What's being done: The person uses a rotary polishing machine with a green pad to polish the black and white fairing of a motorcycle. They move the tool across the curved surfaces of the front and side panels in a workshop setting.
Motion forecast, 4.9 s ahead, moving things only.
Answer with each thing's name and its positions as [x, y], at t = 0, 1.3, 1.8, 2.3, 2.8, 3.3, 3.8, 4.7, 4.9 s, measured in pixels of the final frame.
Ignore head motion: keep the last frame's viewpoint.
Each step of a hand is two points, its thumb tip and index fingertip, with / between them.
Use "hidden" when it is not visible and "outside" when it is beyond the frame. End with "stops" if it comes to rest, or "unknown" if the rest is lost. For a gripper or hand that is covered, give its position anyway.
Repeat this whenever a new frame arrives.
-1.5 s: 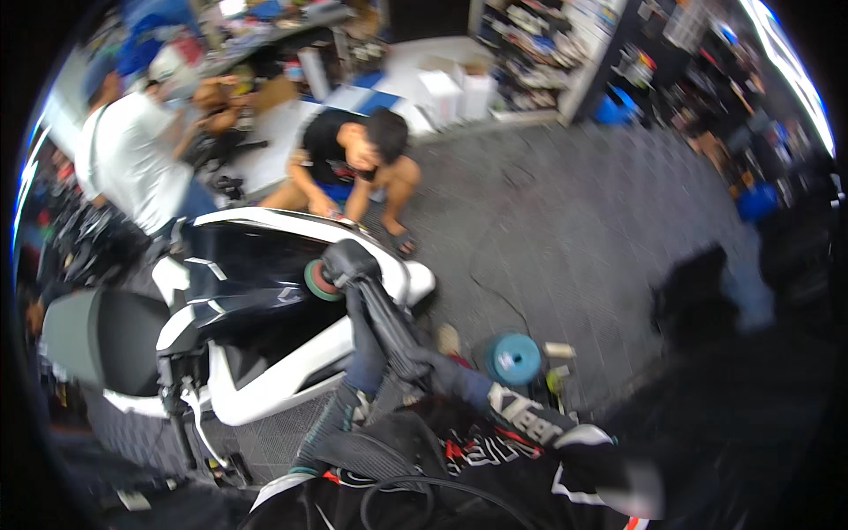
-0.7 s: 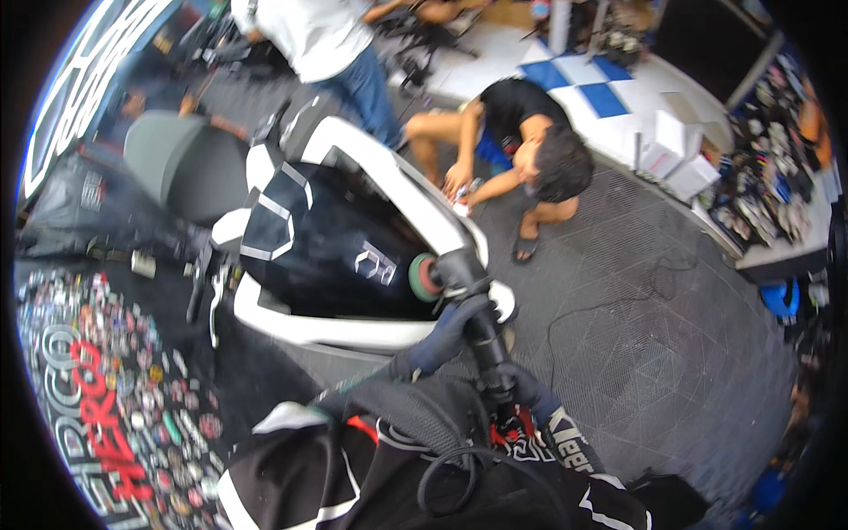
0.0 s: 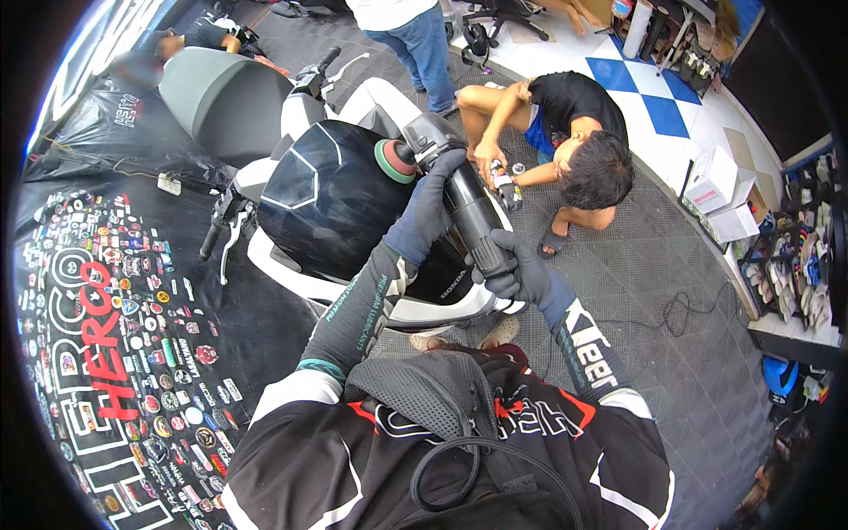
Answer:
black rotary polisher with green pad: [450, 170] [449, 203] [506, 315] [425, 189] [427, 217] [481, 312] [415, 171] [489, 281] [508, 294]
left hand: [462, 157]/[472, 161] [452, 200]/[470, 200] [519, 309]/[524, 308] [430, 171]/[455, 177] [423, 223]/[451, 213] [495, 315]/[503, 314] [414, 150]/[443, 159] [496, 297]/[510, 284] [521, 306]/[526, 300]
right hand: [498, 234]/[470, 263] [484, 273]/[464, 289] [511, 366]/[476, 374] [446, 261]/[421, 286] [451, 302]/[437, 311] [466, 366]/[433, 365] [431, 246]/[409, 274] [504, 339]/[502, 337] [511, 350]/[507, 355]

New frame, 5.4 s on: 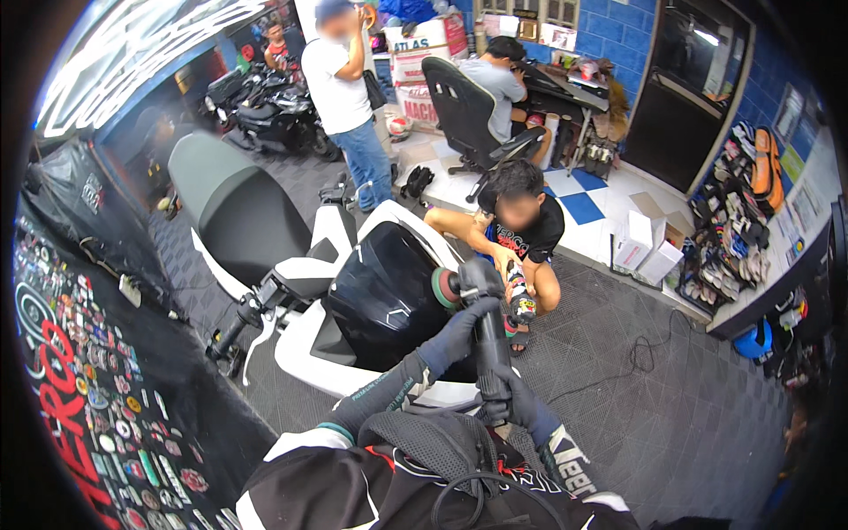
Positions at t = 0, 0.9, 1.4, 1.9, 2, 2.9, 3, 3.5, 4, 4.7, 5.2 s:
black rotary polisher with green pad: [485, 305] [509, 369] [480, 277] [471, 310] [491, 331] [407, 302] [406, 318] [499, 372] [425, 328] [456, 265] [448, 353]
left hand: [494, 303]/[501, 307] [520, 376]/[523, 366] [493, 275]/[499, 275] [481, 316]/[490, 306] [501, 340]/[509, 333] [402, 310]/[430, 305] [404, 328]/[432, 316] [504, 375]/[511, 376] [434, 334]/[451, 312] [467, 275]/[477, 276] [455, 376]/[471, 357]
right hand: [496, 369]/[479, 388] [512, 426]/[509, 425] [498, 332]/[494, 327] [484, 373]/[486, 352] [494, 391]/[497, 376] [406, 377]/[427, 352] [413, 389]/[435, 364] [486, 424]/[492, 410] [452, 382]/[455, 350] [470, 336]/[473, 324] [447, 409]/[463, 384]

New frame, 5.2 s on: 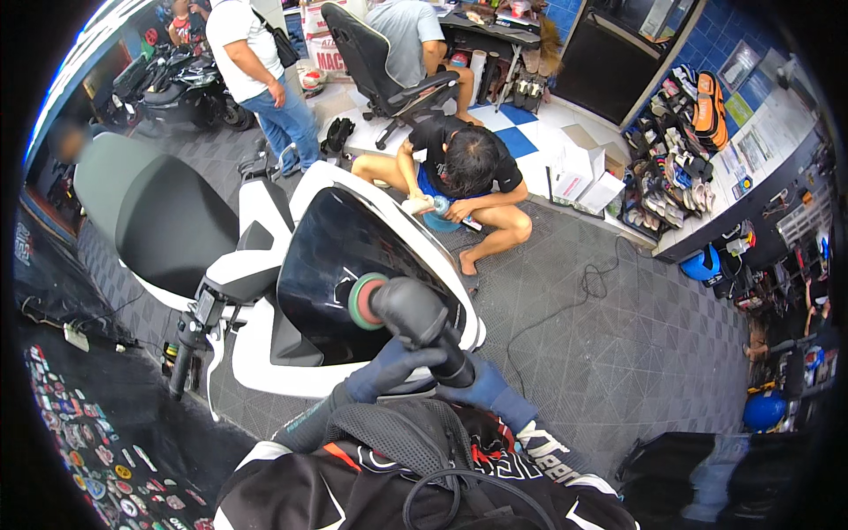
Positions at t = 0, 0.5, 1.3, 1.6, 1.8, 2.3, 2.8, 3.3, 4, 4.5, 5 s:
black rotary polisher with green pad: [424, 329] [402, 238] [367, 319] [384, 219] [392, 207] [359, 326] [412, 219] [397, 337] [422, 286] [422, 314] [431, 251]
left hand: [442, 356]/[452, 330] [427, 251]/[425, 226] [394, 347]/[398, 289] [402, 230]/[410, 208] [408, 213]/[419, 201] [386, 353]/[387, 292] [426, 226]/[431, 215] [437, 362]/[435, 312] [448, 308]/[449, 280] [452, 347]/[453, 309] [455, 264]/[461, 252]
right hand: [438, 389]/[443, 356] [448, 298]/[447, 266] [422, 359]/[426, 311] [431, 288]/[431, 262] [434, 277]/[430, 259] [422, 359]/[421, 313] [446, 286]/[443, 268] [445, 376]/[446, 330] [456, 345]/[455, 311] [460, 364]/[459, 325] [465, 318]/[461, 300]

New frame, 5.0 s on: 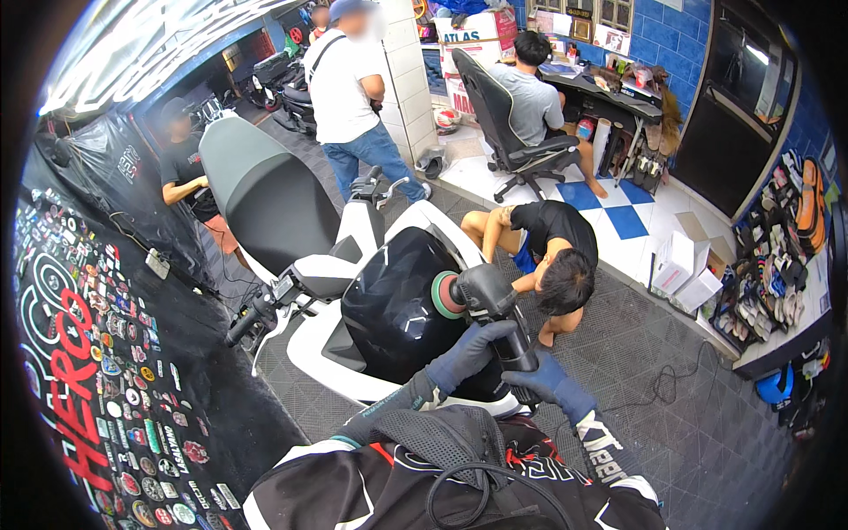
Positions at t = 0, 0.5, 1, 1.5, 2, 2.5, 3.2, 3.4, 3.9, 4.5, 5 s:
black rotary polisher with green pad: [493, 309] [467, 398] [505, 296] [472, 368] [484, 417] [440, 363] [505, 408] [483, 420] [480, 307] [526, 361] [470, 405]
left hand: [508, 326]/[519, 317] [471, 429]/[491, 407] [524, 313]/[527, 303] [484, 396]/[498, 375] [483, 445]/[499, 431] [447, 394]/[463, 368] [505, 422]/[512, 423] [491, 439]/[504, 429] [490, 318]/[499, 311] [537, 375]/[541, 377] [461, 422]/[472, 425]
right hand: [504, 379]/[509, 363] [466, 446]/[486, 418] [519, 363]/[520, 357] [474, 425]/[487, 407] [459, 468]/[470, 457] [447, 425]/[468, 399] [474, 458]/[483, 448] [465, 469]/[477, 456] [484, 374]/[493, 358] [512, 422]/[514, 417] [416, 446]/[431, 441]

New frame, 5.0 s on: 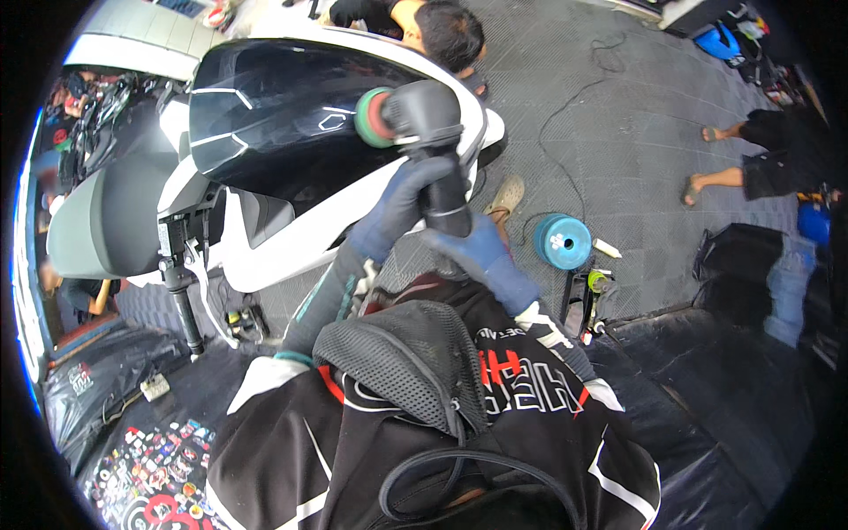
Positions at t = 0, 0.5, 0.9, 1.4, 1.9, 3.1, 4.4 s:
black rotary polisher with green pad: [433, 143] [398, 171] [486, 155] [390, 126] [267, 110] [291, 24] [329, 28]
left hand: [440, 163]/[455, 161] [411, 198]/[427, 161] [498, 172]/[501, 167] [420, 138]/[420, 104] [283, 115]/[291, 75] [310, 8]/outside [317, 13]/[337, 11]
right hand: [425, 237]/[437, 222] [422, 245]/[434, 204] [472, 224]/[473, 213] [448, 196]/[447, 161] [361, 162]/[357, 120] [363, 63]/[365, 60] [399, 81]/[402, 74]

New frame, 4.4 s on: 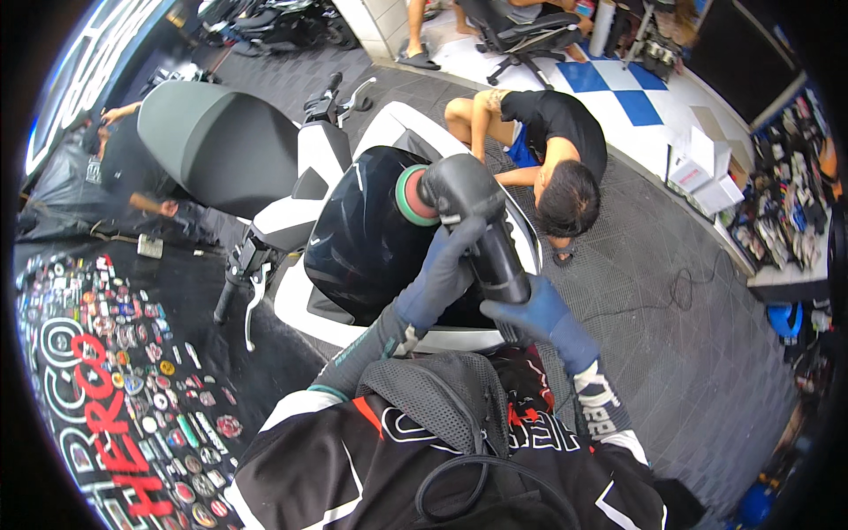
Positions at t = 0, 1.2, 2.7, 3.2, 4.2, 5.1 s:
black rotary polisher with green pad: [476, 216] [417, 326] [444, 331] [444, 236] [441, 318] [422, 269]
left hand: [473, 218]/[492, 206] [408, 376]/[436, 297] [442, 378]/[472, 338] [456, 264]/[471, 218] [440, 367]/[474, 319] [433, 326]/[453, 279]
right hand: [486, 311]/[497, 287] [435, 390]/[462, 349] [450, 395]/[474, 359] [476, 321]/[490, 283] [448, 390]/[469, 357] [453, 349]/[470, 312]

